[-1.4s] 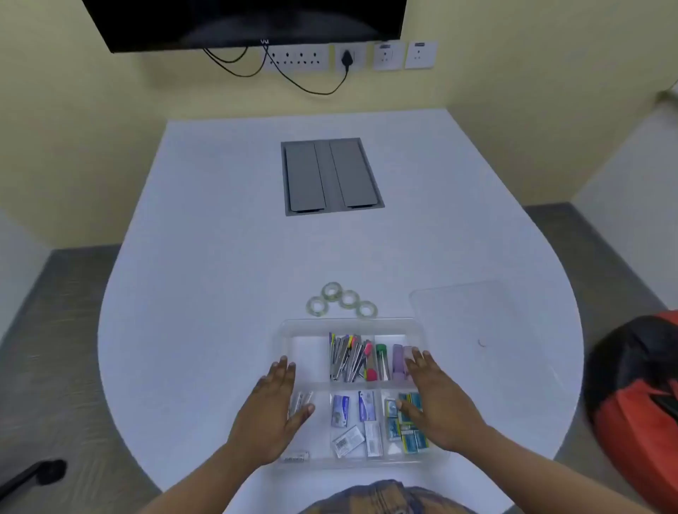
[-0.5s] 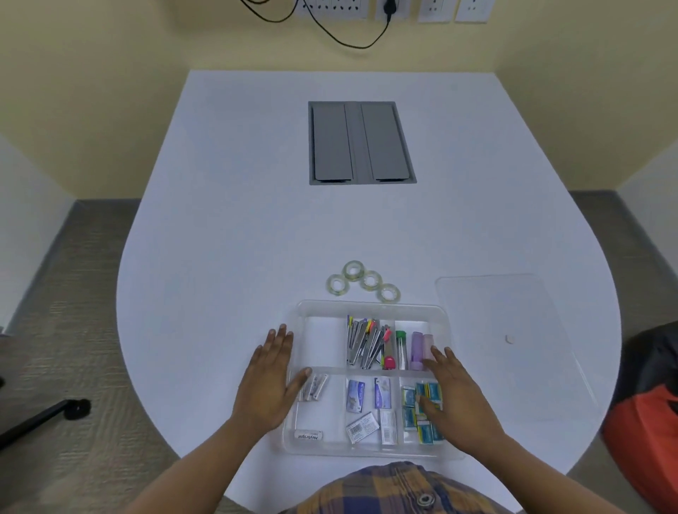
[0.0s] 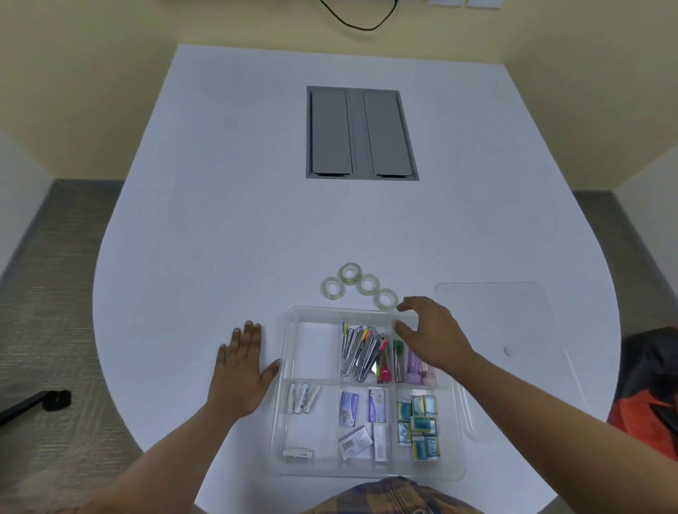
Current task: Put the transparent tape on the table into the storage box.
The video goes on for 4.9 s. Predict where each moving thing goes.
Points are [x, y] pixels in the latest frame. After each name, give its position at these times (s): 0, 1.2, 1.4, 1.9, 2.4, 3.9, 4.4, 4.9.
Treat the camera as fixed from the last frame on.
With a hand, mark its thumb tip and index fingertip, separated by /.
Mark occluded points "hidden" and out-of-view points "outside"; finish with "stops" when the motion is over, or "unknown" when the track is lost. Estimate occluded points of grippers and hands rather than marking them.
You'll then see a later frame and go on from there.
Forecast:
transparent tape roll: [387, 299] [375, 296] [350, 314] [324, 360] stops
transparent tape roll: [368, 284] [368, 284] [368, 284] [368, 284] [368, 284] [321, 337] [310, 351] [310, 360]
right hand: [396, 324]/[400, 308] [368, 309]/[380, 293] [345, 330]/[349, 318] [324, 367]/[323, 358] [338, 343]/[335, 338] [316, 351]/[319, 319] [325, 352]/[325, 352] [321, 308]/[325, 311]

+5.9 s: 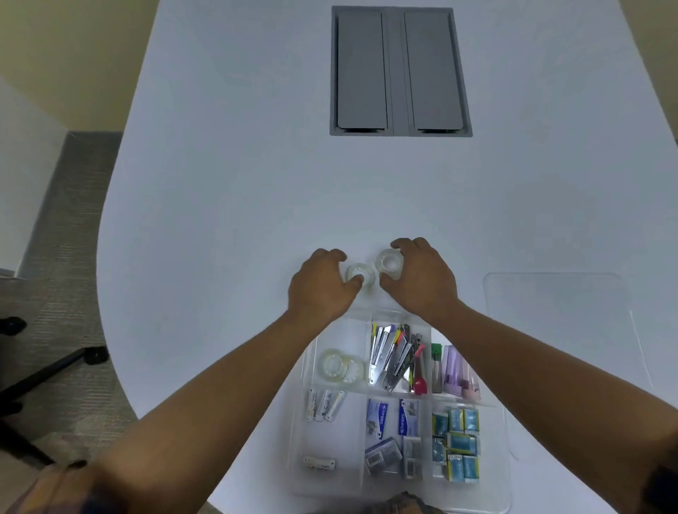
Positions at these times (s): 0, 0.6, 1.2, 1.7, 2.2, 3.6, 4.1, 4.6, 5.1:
transparent tape roll: [390, 262] [406, 290] [358, 368] [355, 381] [354, 387] [333, 387] stops
transparent tape roll: [360, 276] [362, 266] [327, 297] [335, 335] [339, 354] [341, 344] [344, 339] stops
left hand: [360, 276]/[343, 255] [367, 280]/[352, 259] [337, 315]/[322, 282] [343, 353]/[334, 313] [342, 367]/[331, 330] [286, 424]/[262, 365] [287, 421]/[262, 363] [305, 391]/[299, 345] [334, 419]/[304, 349]
right hand: [382, 277]/[393, 247] [394, 304]/[407, 274] [353, 376]/[355, 357] [358, 400]/[354, 370] [361, 423]/[356, 378] [352, 380]/[349, 351] [363, 362]/[350, 351] [360, 335]/[360, 333] [360, 341]/[357, 340]

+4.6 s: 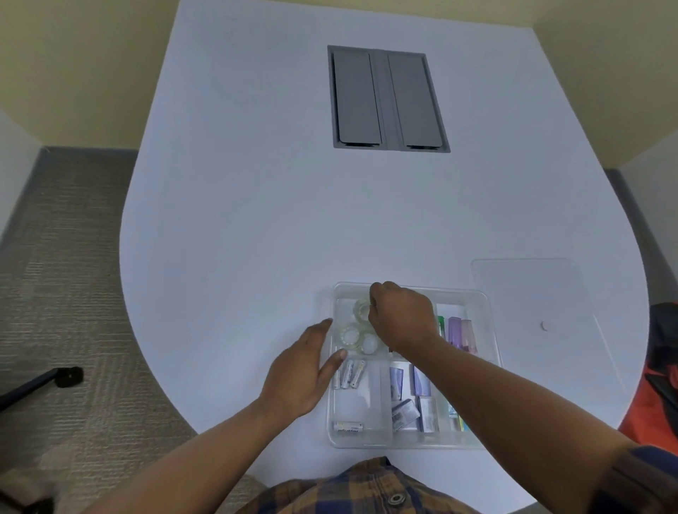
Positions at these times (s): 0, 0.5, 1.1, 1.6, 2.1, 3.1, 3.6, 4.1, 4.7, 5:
transparent tape roll: [349, 336] [349, 336] [349, 336] [349, 336] [350, 336] [366, 342] [364, 345] [361, 345] [359, 343] [366, 335]
left hand: [342, 349]/[329, 316] [366, 376]/[337, 316] [365, 375]/[336, 316] [365, 376]/[337, 316] [364, 375]/[338, 316] [315, 378]/[297, 329] [315, 378]/[297, 329] [315, 378]/[297, 329] [315, 378]/[296, 329] [315, 367]/[296, 325]
right hand: [380, 306]/[380, 305] [379, 313]/[374, 314] [385, 330]/[373, 321] [378, 327]/[366, 310] [357, 323]/[364, 315] [386, 330]/[373, 324] [362, 363]/[365, 336] [376, 357]/[366, 327] [358, 362]/[355, 330] [389, 363]/[386, 343]

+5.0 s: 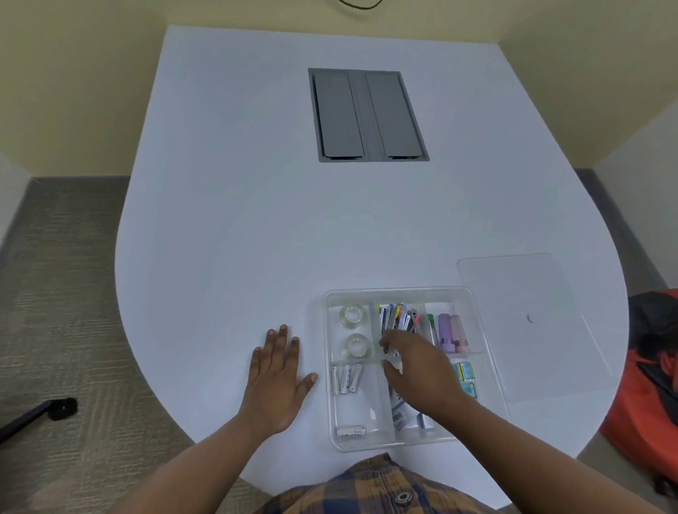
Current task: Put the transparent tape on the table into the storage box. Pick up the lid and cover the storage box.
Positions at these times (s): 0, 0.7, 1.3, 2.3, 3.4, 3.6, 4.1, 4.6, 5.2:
clear plastic lid: [531, 319] [531, 319] [532, 322] [556, 242] [406, 366] [414, 365] [408, 354] [405, 356] [404, 338]
left hand: [313, 371]/[292, 333] [335, 364]/[326, 325] [506, 385]/[491, 340] [486, 310]/[478, 276] [341, 335]/[326, 294] [345, 335]/[337, 296] [348, 331]/[335, 294] [379, 344]/[352, 305] [376, 332]/[346, 282]
right hand: [384, 362]/[380, 342] [458, 379]/[483, 345] [512, 402]/[511, 386] outside [500, 376]/[513, 330] [505, 366]/[513, 326] [481, 348]/[496, 311] [453, 356]/[473, 315] [448, 336]/[473, 291]

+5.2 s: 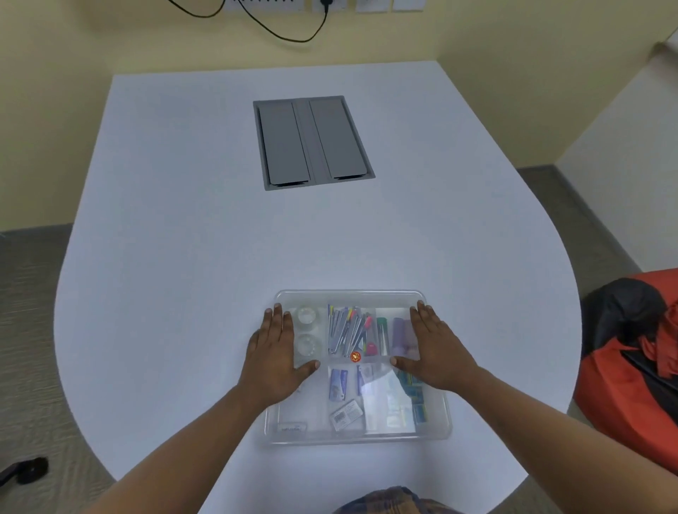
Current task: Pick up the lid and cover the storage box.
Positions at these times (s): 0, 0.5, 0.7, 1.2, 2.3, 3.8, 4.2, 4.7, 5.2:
left hand: [317, 358]/[285, 310] [293, 381]/[285, 297] [279, 378]/[285, 294] [288, 392]/[287, 303] [275, 377]/[283, 293] [279, 350]/[278, 369] [281, 349]/[274, 363] [342, 410]/[303, 332] [338, 388]/[299, 323]
right hand: [391, 354]/[415, 305] [396, 351]/[421, 291] [402, 351]/[419, 290] [416, 401]/[418, 313] [422, 367]/[421, 286] [432, 341]/[428, 367] [427, 343]/[430, 354] [372, 413]/[386, 336] [373, 390]/[400, 323]

